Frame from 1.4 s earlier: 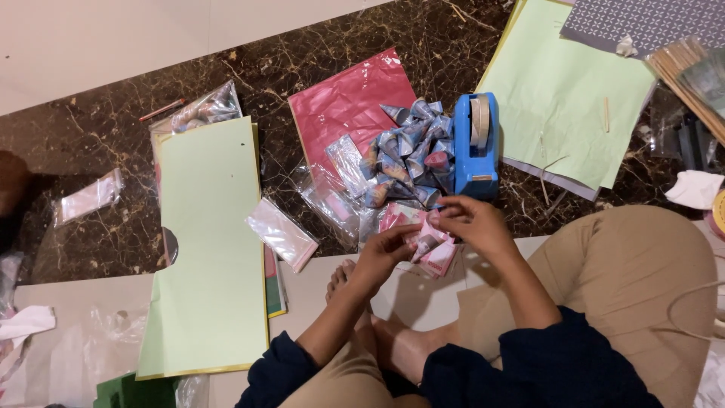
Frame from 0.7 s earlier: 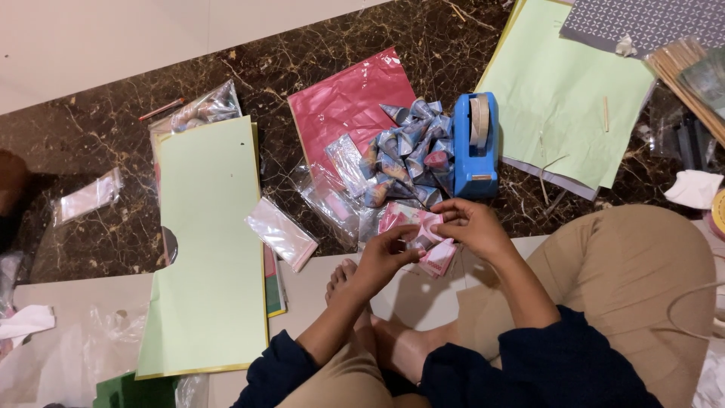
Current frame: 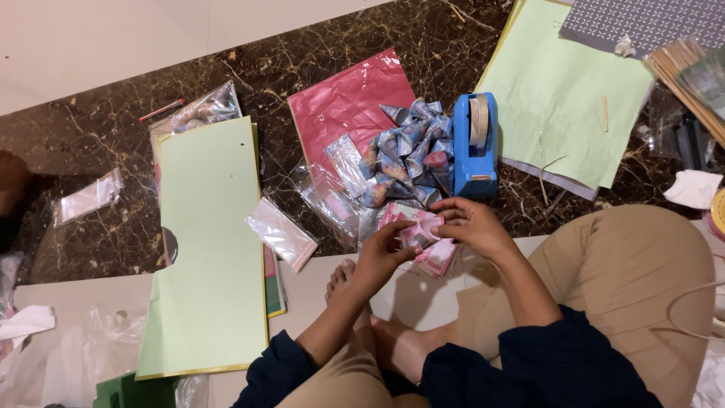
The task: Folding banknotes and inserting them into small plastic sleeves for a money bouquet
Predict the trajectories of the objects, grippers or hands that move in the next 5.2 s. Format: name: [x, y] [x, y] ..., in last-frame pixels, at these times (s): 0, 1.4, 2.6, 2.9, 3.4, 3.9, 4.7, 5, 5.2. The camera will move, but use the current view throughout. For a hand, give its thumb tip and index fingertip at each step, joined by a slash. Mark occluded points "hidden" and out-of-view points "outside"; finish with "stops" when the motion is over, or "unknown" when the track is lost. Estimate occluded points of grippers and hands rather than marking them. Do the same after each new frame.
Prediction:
pink banknote rolled into a cone: [424, 232] [413, 228] [416, 248] [416, 256] [408, 234] [407, 232] [406, 229] [409, 234] [411, 235]
left hand: [418, 253]/[412, 226] [416, 244]/[408, 231] [419, 257]/[419, 236] [417, 266]/[416, 251] [406, 245]/[404, 242] [408, 238]/[395, 230] [408, 240]/[398, 236] [406, 242]/[403, 240] [408, 244]/[402, 244]
right hand: [436, 234]/[434, 206] [407, 240]/[420, 204] [427, 256]/[415, 204] [427, 262]/[407, 217] [434, 236]/[429, 217] [421, 247]/[421, 226] [463, 192]/[474, 178] [489, 166]/[488, 167] [481, 164]/[485, 172]

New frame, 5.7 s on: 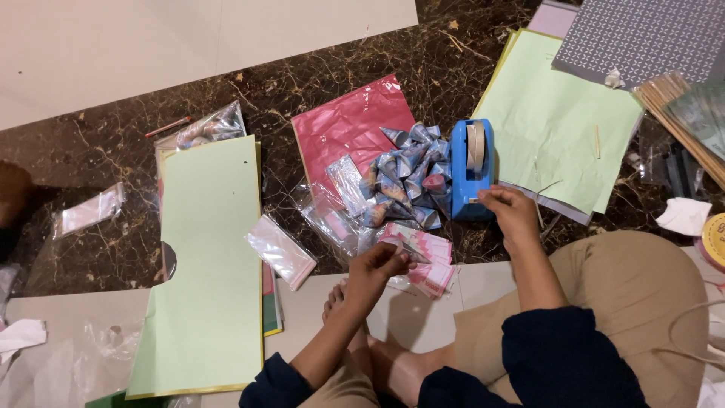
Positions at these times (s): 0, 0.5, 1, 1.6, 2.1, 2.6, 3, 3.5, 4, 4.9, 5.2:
pink banknote rolled into a cone: [411, 252] [407, 250] [402, 247] [397, 247] [398, 248] [399, 248] [401, 247] [410, 249] [401, 249] [446, 162] [446, 162]
pink banknote rolled into a cone: [428, 246] [428, 246] [428, 246] [428, 246] [428, 246] [428, 246] [428, 246] [428, 246] [428, 246] [402, 257] [402, 258]
left hand: [407, 256]/[405, 252] [402, 251]/[400, 249] [395, 249]/[395, 248] [392, 250]/[391, 249] [396, 250]/[395, 249] [398, 251]/[396, 251] [393, 248]/[392, 247] [408, 260]/[408, 255] [392, 245]/[389, 243] [386, 248]/[373, 232] [388, 249]/[369, 233]
right hand: [477, 193]/[484, 192] [479, 214]/[482, 215] [488, 214]/[492, 217] [407, 250]/[407, 244] [406, 249]/[408, 245] [405, 249]/[408, 244] [399, 256]/[405, 239] [416, 245]/[417, 242] [409, 258]/[410, 248] [420, 282]/[427, 254] [418, 262]/[424, 251]

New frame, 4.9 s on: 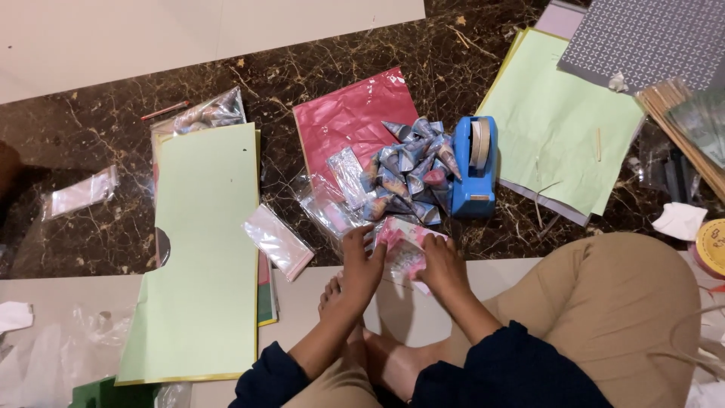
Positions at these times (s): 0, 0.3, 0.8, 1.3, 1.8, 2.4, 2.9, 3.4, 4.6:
pink banknote rolled into a cone: [407, 249] [410, 249] [392, 232] [396, 230] [400, 233] [411, 236] [415, 235] stops
left hand: [386, 243]/[373, 227] [387, 244]/[368, 228] [389, 251]/[390, 246] [379, 239]/[386, 235] [390, 244]/[390, 237] [391, 243]/[395, 242] [404, 249]/[397, 233] [405, 252]/[397, 238] [407, 252]/[397, 239]
right hand: [417, 278]/[426, 250] [416, 258]/[423, 247] [397, 289]/[399, 259] [415, 259]/[422, 246] [424, 258]/[415, 246] [428, 252]/[426, 241] [432, 245]/[443, 227] [430, 245]/[429, 231] [428, 243]/[428, 236]

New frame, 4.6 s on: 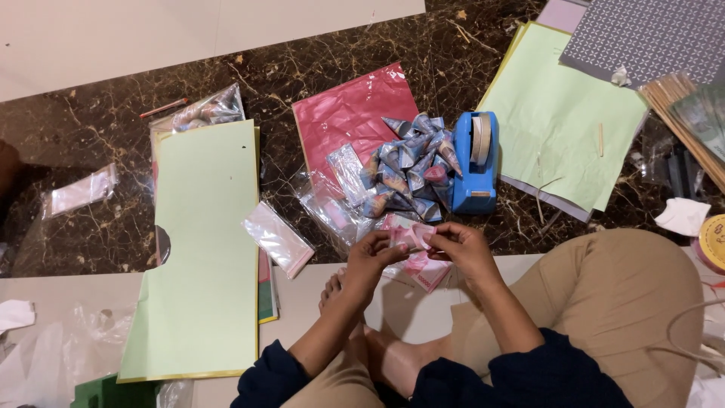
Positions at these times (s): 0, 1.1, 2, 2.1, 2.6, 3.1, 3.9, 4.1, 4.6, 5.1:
left hand: [406, 249]/[396, 236] [414, 255]/[408, 239] [409, 256]/[417, 232] [410, 255]/[421, 237] [411, 259]/[413, 258] [410, 256]/[405, 249] [409, 258]/[404, 247] [406, 259]/[402, 249] [398, 249]/[396, 246] [396, 248]/[395, 246]
right hand: [427, 239]/[428, 233] [417, 237]/[424, 222] [423, 255]/[430, 209] [425, 259]/[430, 209] [424, 263]/[423, 215] [424, 258]/[420, 226] [487, 185]/[505, 180] [482, 185]/[484, 190] [487, 192]/[490, 192] [482, 207]/[485, 208]

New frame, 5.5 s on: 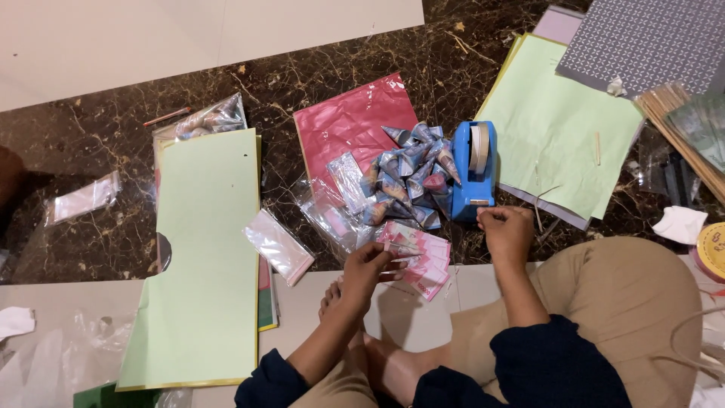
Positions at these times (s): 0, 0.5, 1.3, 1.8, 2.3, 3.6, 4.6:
pink banknote rolled into a cone: [401, 247] [394, 245] [399, 244] [404, 240] [405, 245] [378, 107] [378, 107]
pink banknote: [427, 245] [427, 245] [427, 245] [427, 245] [427, 245] [409, 249] [389, 234]
left hand: [395, 254]/[394, 251] [385, 250]/[387, 248] [397, 251]/[396, 249] [395, 249]/[393, 250] [395, 249]/[392, 248] [383, 252]/[372, 237] [373, 250]/[372, 248]
right hand: [482, 212]/[488, 210] [443, 229]/[447, 222] [405, 250]/[407, 248] [403, 248]/[417, 236] [409, 248]/[409, 245] [412, 284]/[420, 246] [405, 285]/[396, 274]

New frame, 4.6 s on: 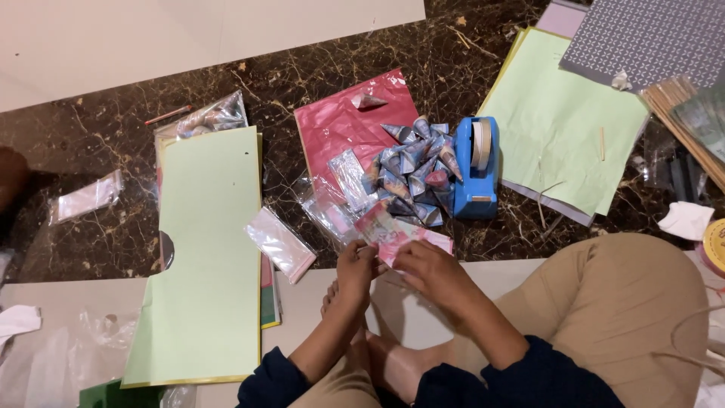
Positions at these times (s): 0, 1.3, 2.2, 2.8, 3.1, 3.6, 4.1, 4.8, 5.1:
pink banknote: [386, 232] [407, 234] [407, 238] [408, 241] [409, 242] [408, 241] [407, 247] [414, 242] [415, 250]
left hand: [373, 248]/[372, 246] [383, 240]/[390, 242] [399, 248]/[396, 242] [405, 253]/[397, 239] [404, 252]/[397, 239] [400, 247]/[396, 239] [402, 250]/[401, 242] [411, 259]/[405, 237] [420, 264]/[405, 227]
right hand: [405, 284]/[396, 272] [428, 246]/[424, 237] [426, 238]/[425, 229] [422, 243]/[425, 239] [421, 244]/[425, 240] [440, 217]/[443, 218] [412, 239]/[413, 224] [416, 251]/[418, 213] [423, 254]/[426, 202]

